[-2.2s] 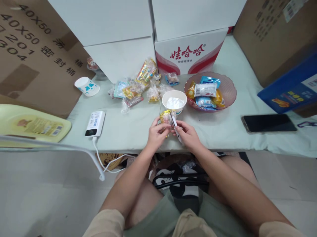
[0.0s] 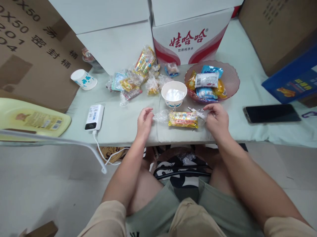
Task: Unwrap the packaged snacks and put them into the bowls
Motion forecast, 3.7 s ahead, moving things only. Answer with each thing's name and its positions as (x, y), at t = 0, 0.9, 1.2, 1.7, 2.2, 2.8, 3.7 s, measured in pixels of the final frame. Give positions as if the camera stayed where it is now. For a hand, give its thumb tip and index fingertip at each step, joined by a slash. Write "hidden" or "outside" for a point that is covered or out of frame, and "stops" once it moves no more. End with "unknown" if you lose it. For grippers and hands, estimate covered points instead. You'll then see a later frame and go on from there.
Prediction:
yellow snack packets: (183, 119) (176, 121) (174, 122) (173, 122) (173, 119) (172, 121) (181, 114)
clear plastic wrap: (178, 118) (174, 121) (172, 122) (170, 122) (170, 121) (165, 125) (160, 127)
left hand: (154, 114)/(153, 110) (158, 116)/(156, 116) (154, 112)/(151, 113) (149, 111)/(145, 111) (154, 115)/(151, 112) (143, 113)/(140, 117) (147, 110)/(147, 116)
right hand: (208, 115)/(202, 111) (190, 119)/(186, 114) (191, 116)/(186, 114) (188, 110)/(186, 112) (189, 118)/(184, 110) (184, 124)/(180, 123) (176, 124)/(178, 105)

